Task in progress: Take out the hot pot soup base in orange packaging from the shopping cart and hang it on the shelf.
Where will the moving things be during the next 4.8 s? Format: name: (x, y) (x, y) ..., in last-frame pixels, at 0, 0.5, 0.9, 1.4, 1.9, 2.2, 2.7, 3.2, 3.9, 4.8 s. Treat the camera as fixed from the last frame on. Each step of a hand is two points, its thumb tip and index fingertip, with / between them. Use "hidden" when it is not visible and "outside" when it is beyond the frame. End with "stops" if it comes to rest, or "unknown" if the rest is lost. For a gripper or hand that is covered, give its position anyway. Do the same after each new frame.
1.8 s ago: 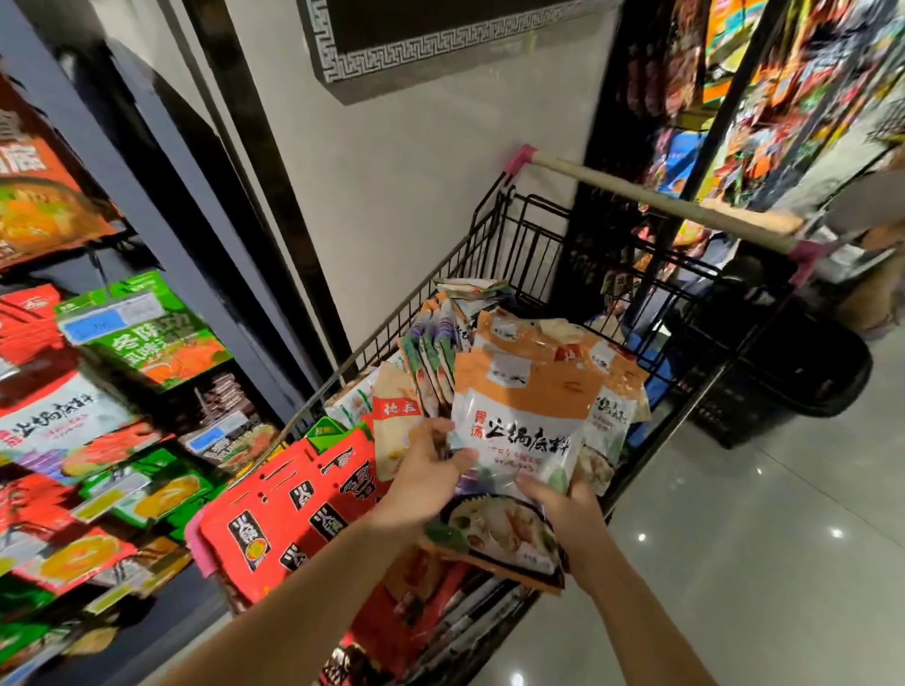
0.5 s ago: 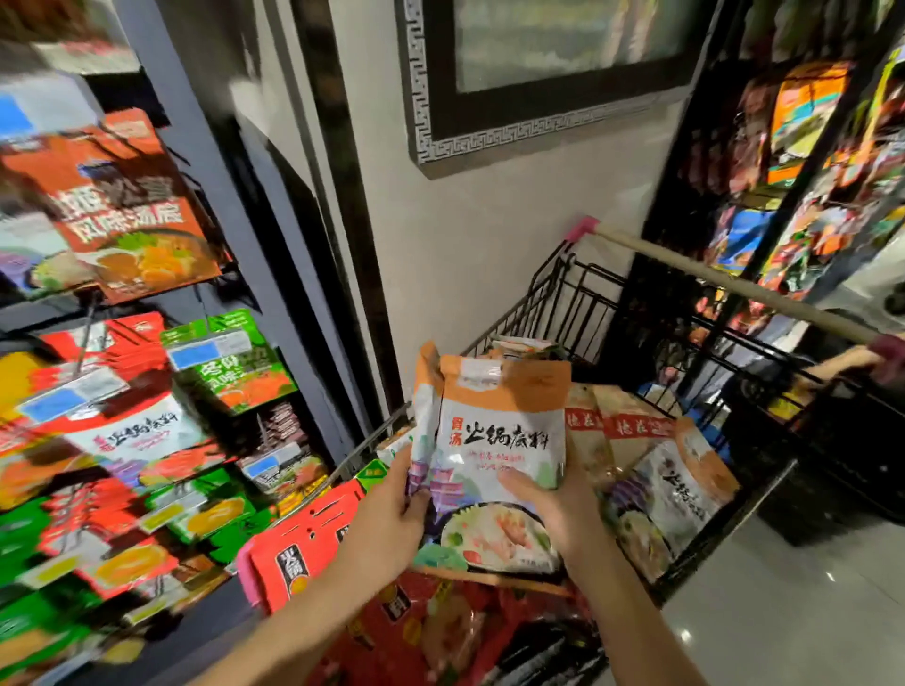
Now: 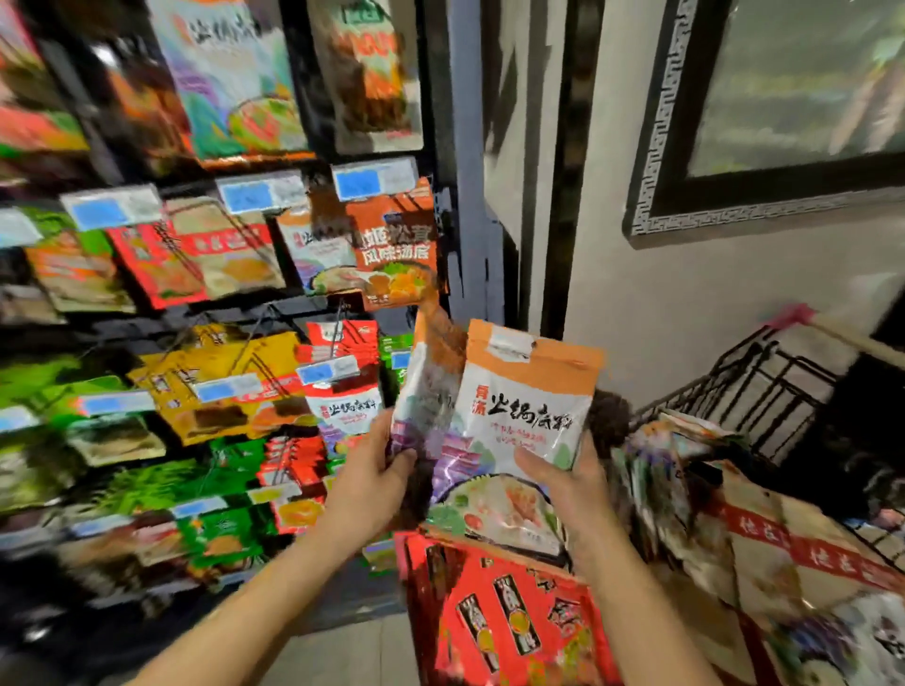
orange hot pot soup base packet: (427, 396) (240, 330) (244, 316) (265, 310) (274, 311) (274, 304) (275, 303) (286, 284) (223, 247) hidden
orange hot pot soup base packet: (515, 441) (379, 324) (357, 291) (350, 285) (351, 279) (352, 276) (350, 275) (347, 280) (293, 321) (267, 305)
left hand: (407, 451)/(419, 413) (220, 366)/(218, 353) (227, 350)/(232, 325) (256, 342)/(257, 313) (266, 347)/(268, 317) (265, 335)/(266, 307) (264, 338)/(266, 311) (274, 322)/(277, 305) (288, 320)/(278, 302) (262, 305)/(260, 284)
right hand: (514, 455)/(544, 413) (379, 330)/(418, 289) (357, 299)/(395, 264) (356, 297)/(390, 260) (353, 294)/(388, 259) (353, 293)/(388, 259) (354, 290)/(387, 258) (350, 297)/(384, 262) (317, 332)/(335, 288) (399, 325)/(419, 291)

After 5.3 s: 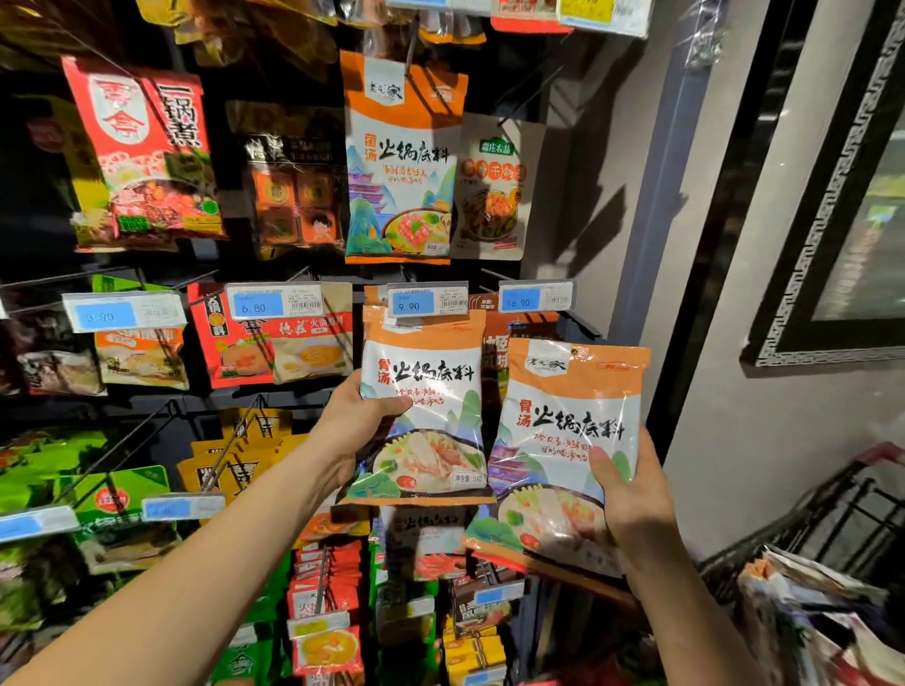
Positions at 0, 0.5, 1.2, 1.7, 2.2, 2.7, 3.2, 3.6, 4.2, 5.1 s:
orange hot pot soup base packet: (421, 405) (419, 406) (400, 374) (400, 374) hidden hidden hidden hidden hidden hidden
orange hot pot soup base packet: (566, 455) (573, 459) (501, 470) (482, 477) (431, 442) (425, 411) (425, 412) (425, 411) (428, 405) (416, 376)
red tomato soup base packet: hidden hidden hidden hidden (541, 496) (548, 480) (555, 474) (561, 472) (565, 472) (509, 560)
left hand: (410, 400)/(397, 374) (408, 402)/(397, 378) (442, 409)/(421, 410) (448, 458)/(435, 445) (404, 430)/(405, 416) (401, 398)/(397, 383) (400, 402)/(398, 389) (400, 405)/(397, 383) (396, 396)/(372, 331) (483, 538)/(463, 488)
right hand: (590, 449)/(604, 411) (607, 451)/(618, 414) (536, 458)/(543, 421) (527, 453)/(524, 434) (566, 466)/(555, 440) (586, 460)/(579, 435) (591, 452)/(587, 428) (599, 450)/(596, 424) (605, 452)/(603, 424) (544, 528)/(551, 500)

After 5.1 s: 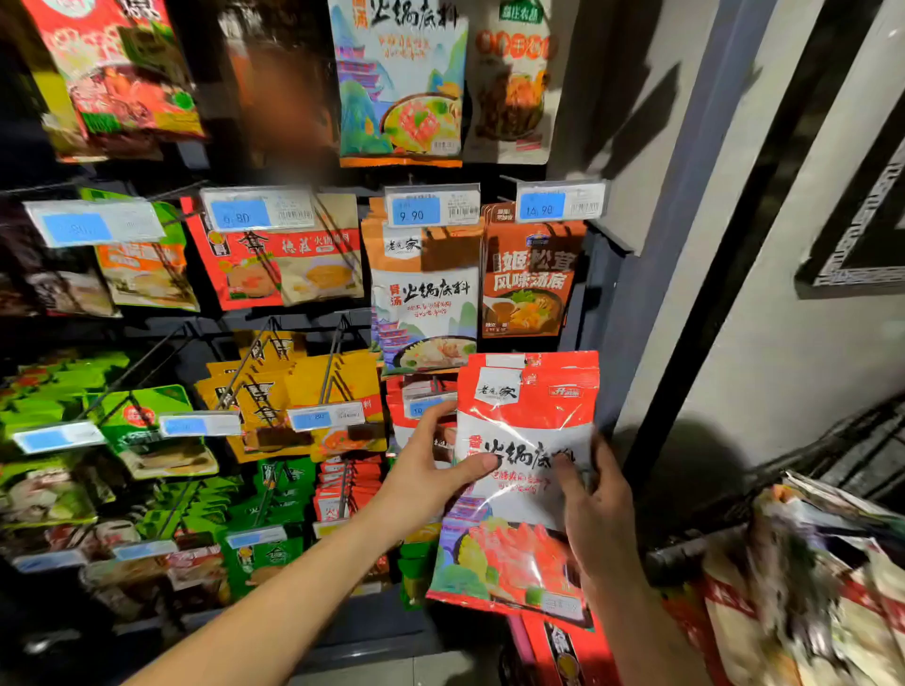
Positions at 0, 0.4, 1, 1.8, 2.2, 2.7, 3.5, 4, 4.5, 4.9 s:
red tomato soup base packet: (518, 484) (496, 555) (426, 507) (435, 482) (407, 441) hidden hidden hidden hidden hidden
red tomato soup base packet: hidden (571, 501) (530, 514) (524, 509) (463, 515) (435, 486) (438, 485) (441, 469) (431, 463) (430, 462)
left hand: (492, 463)/(472, 413) (467, 527)/(442, 475) (403, 486)/(409, 434) (415, 463)/(406, 415) (400, 448)/(396, 408) (405, 405)/(407, 386) (411, 399)/(416, 385) stops
right hand: (557, 455)/(565, 427) (556, 521)/(553, 497) (562, 525)/(563, 510) (563, 514)/(559, 493) (499, 510)/(485, 509) (470, 479)/(462, 467) (477, 479)/(463, 470) (474, 470)/(474, 450) (462, 464)/(476, 445) (456, 468)/(486, 438)

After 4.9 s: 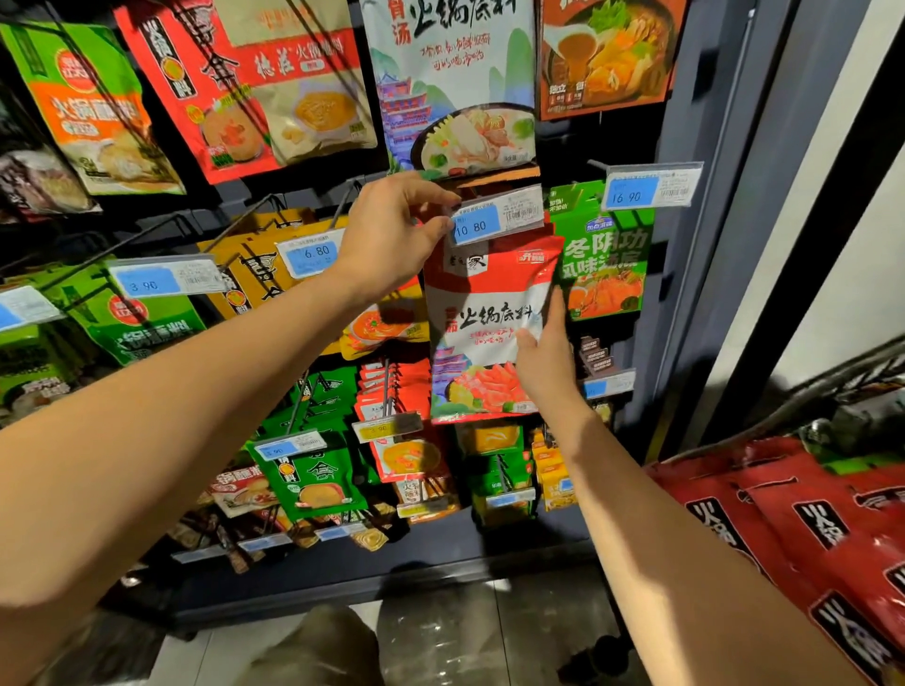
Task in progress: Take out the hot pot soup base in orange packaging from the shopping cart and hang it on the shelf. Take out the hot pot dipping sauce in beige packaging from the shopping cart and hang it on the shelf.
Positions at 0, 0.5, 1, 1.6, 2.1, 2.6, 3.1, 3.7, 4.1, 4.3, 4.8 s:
left hand: (450, 213)/(452, 199) (451, 214)/(451, 198) (451, 215)/(450, 198) (450, 216)/(450, 199) (450, 213)/(450, 197) (448, 216)/(448, 199) (457, 225)/(458, 198) outside outside outside outside
right hand: (525, 330)/(562, 287) (541, 327)/(564, 250) (504, 289)/(536, 243) (509, 276)/(536, 239) (516, 278)/(525, 241) (496, 296)/(531, 254) (563, 339)/(576, 306) outside outside outside outside

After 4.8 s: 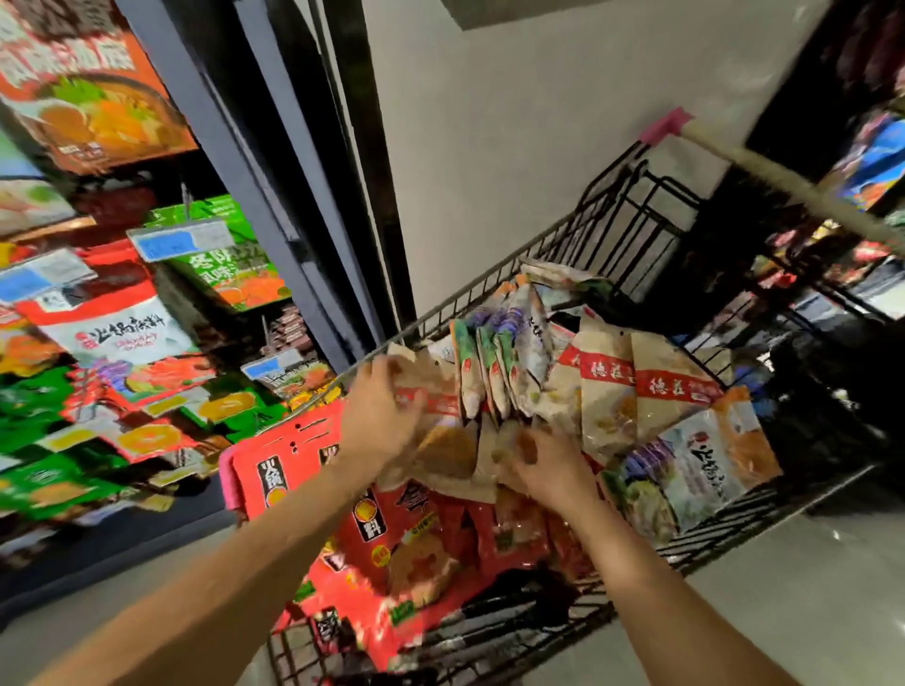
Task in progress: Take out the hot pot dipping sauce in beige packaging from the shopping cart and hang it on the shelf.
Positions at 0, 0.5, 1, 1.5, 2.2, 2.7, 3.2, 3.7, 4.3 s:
orange hot pot soup base packets: (468, 361) (444, 372) (393, 374) (430, 316) (590, 362) (532, 384) (550, 396) (610, 421) (585, 417)
orange hot pot soup base packet: (495, 356) (495, 356) (495, 356) (498, 359) (502, 363) (405, 339) hidden hidden hidden
beige dipping sauce packet: (436, 424) (453, 430) stops
beige dipping sauce packet: (509, 450) (535, 459) (554, 450) (589, 433) stops
left hand: (430, 391)/(402, 376) (409, 354)/(424, 366) (318, 397)/(340, 392) (344, 313)/(366, 317) (490, 325)/(484, 335) (346, 354)/(340, 341) (503, 415)/(511, 388) (497, 337)/(486, 344) (485, 304)/(468, 317)
right hand: (503, 452)/(516, 439) (513, 444)/(512, 435) (439, 375)/(427, 376) (471, 314)/(458, 319) (628, 360)/(615, 342) (562, 377)/(562, 350) (567, 386)/(580, 366) (630, 416)/(656, 386) (604, 413)/(617, 388)

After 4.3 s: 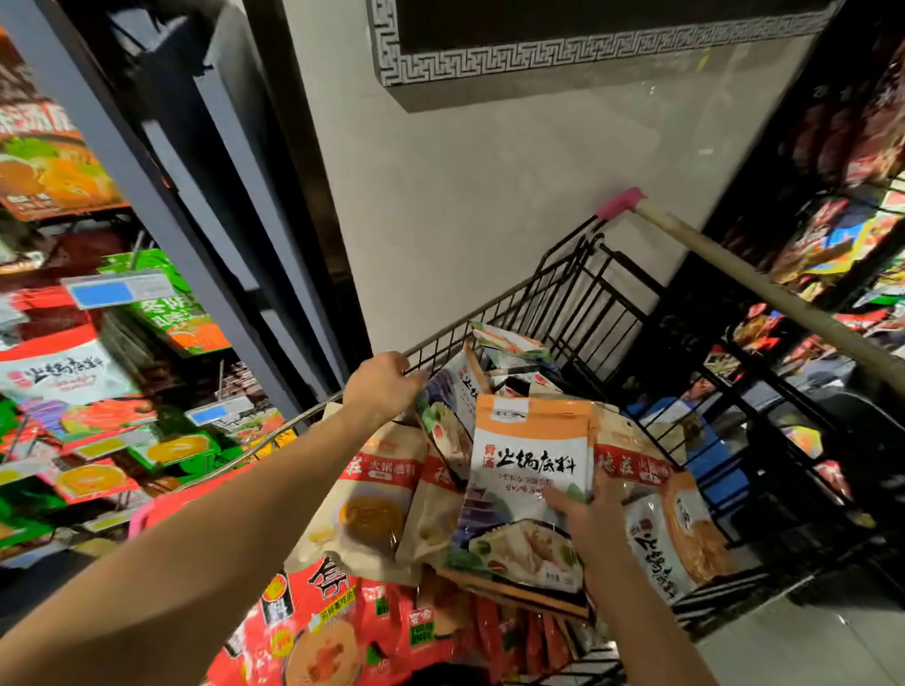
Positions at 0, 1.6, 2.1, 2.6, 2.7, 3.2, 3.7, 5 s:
orange hot pot soup base packets: (523, 492) (519, 481) (696, 450) (753, 482) (738, 468) (473, 422) outside outside
orange hot pot soup base packet: (665, 540) (665, 540) (665, 540) (664, 621) (621, 595) (225, 534) outside outside
left hand: (427, 367)/(411, 379) (474, 496)/(483, 446) unknown
right hand: (541, 490)/(557, 463) (520, 475)/(551, 443) (701, 462)/(744, 426) (753, 493)/(805, 466) (740, 483)/(790, 455) (474, 431)/(520, 385) outside/(45, 374) outside

